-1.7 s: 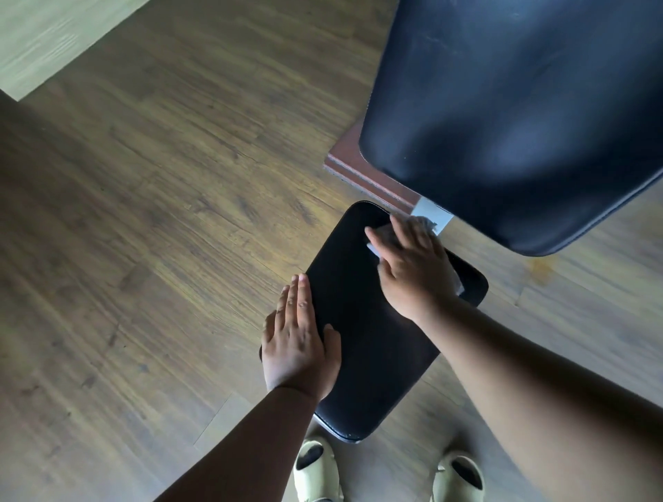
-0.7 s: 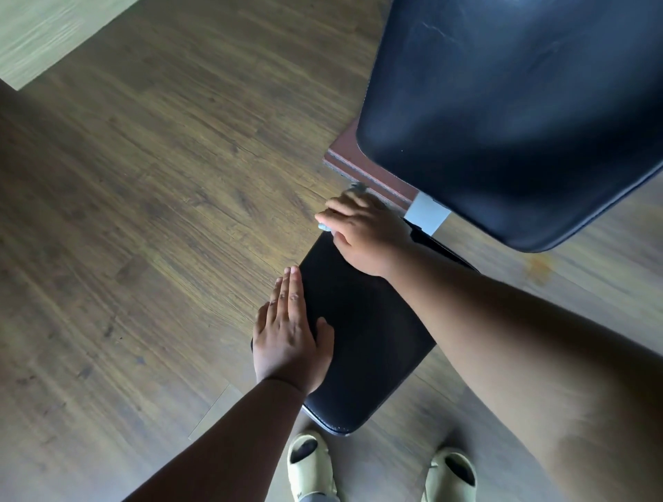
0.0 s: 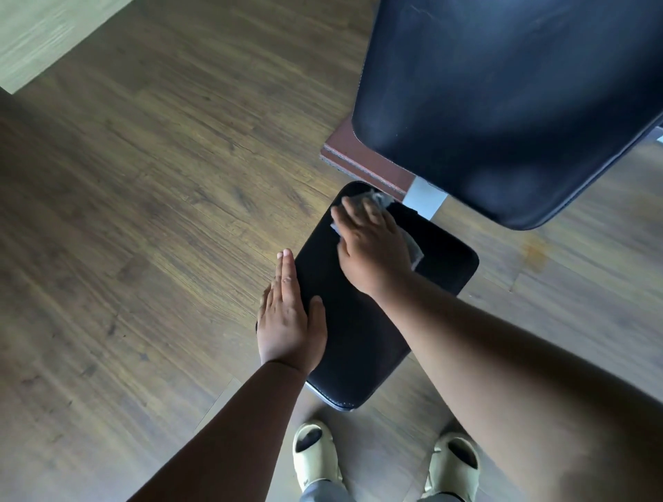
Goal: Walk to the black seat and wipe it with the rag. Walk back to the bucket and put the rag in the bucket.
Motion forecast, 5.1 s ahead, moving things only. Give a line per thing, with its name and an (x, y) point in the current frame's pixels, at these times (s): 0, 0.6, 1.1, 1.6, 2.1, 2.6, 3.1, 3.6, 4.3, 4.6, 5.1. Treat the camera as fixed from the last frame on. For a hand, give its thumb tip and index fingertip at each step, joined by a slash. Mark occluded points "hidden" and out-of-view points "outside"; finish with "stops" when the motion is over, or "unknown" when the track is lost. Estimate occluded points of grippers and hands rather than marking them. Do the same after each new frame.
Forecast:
gray rag: (377, 228) (377, 242) (350, 315) (323, 319) (371, 237) (340, 347) (343, 373) (394, 410) hidden hidden hidden
left hand: (313, 299)/(281, 252) (265, 325)/(264, 308) (349, 302)/(329, 264) (345, 326)/(306, 278) (379, 235)/(366, 194) (366, 348)/(340, 310) (357, 419)/(353, 360) (412, 416)/(388, 377) unknown
right hand: (345, 240)/(341, 208) (347, 258)/(337, 228) (379, 263)/(367, 236) (400, 268)/(409, 231) (413, 266)/(416, 229) (410, 268)/(415, 229) (426, 276)/(420, 238) (521, 373)/(489, 344) unknown

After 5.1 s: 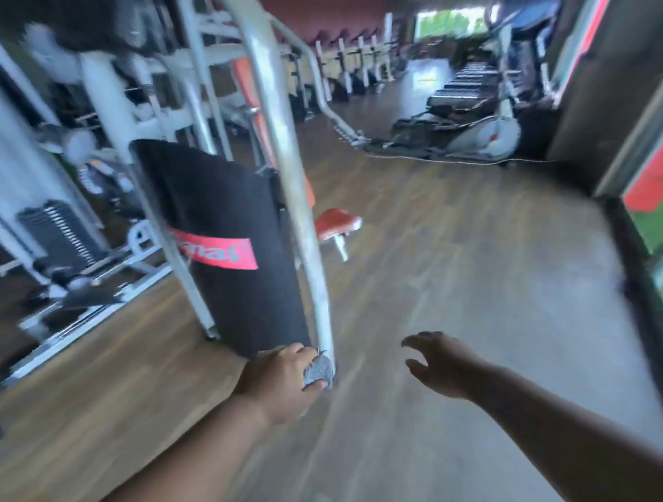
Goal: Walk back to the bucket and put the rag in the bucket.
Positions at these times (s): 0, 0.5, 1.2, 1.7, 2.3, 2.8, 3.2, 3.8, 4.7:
gray rag: (317, 370) (416, 251) (460, 176) (449, 140) (446, 115) (410, 109) (380, 102) (339, 101) (262, 103)
left hand: (330, 377)/(318, 359) (422, 255)/(416, 246) (466, 174)/(460, 172) (453, 140)/(448, 139) (449, 115)/(446, 113) (412, 107)/(408, 107) (381, 100)/(378, 100) (339, 99)/(336, 100) (262, 102)/(258, 102)
right hand: (407, 353)/(401, 335) (476, 262)/(473, 256) (500, 177)/(499, 177) (477, 140)/(474, 141) (468, 116)/(465, 117) (421, 106)/(417, 107) (390, 101)/(387, 102) (341, 98)/(337, 100) (265, 101)/(261, 102)

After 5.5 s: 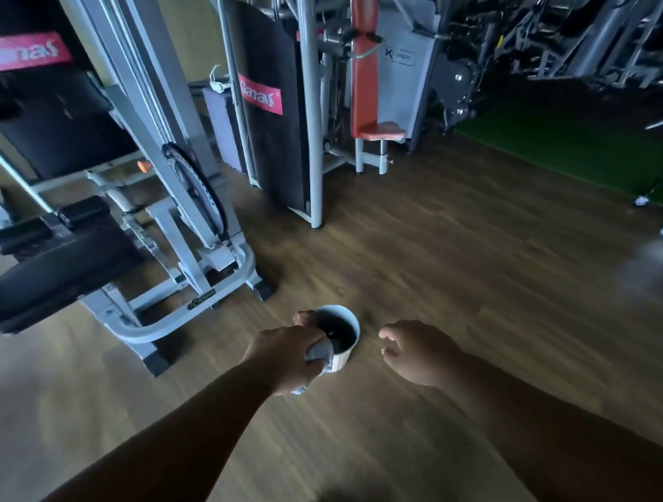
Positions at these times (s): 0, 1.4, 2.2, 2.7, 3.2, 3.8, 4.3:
gray rag: (319, 355) (355, 282) (361, 299) (358, 299) (358, 316) (350, 345) (349, 347)
left hand: (325, 362)/(323, 339) (361, 286)/(351, 280) (352, 299)/(348, 293) (349, 303)/(347, 307) (355, 330)/(347, 312) (348, 355)/(338, 346) (345, 354)/(340, 350)
right hand: (383, 347)/(377, 333) (359, 277)/(355, 278) (366, 293)/(364, 291) (359, 281)/(357, 289) (362, 310)/(359, 304) (355, 335)/(345, 326) (358, 341)/(351, 342)

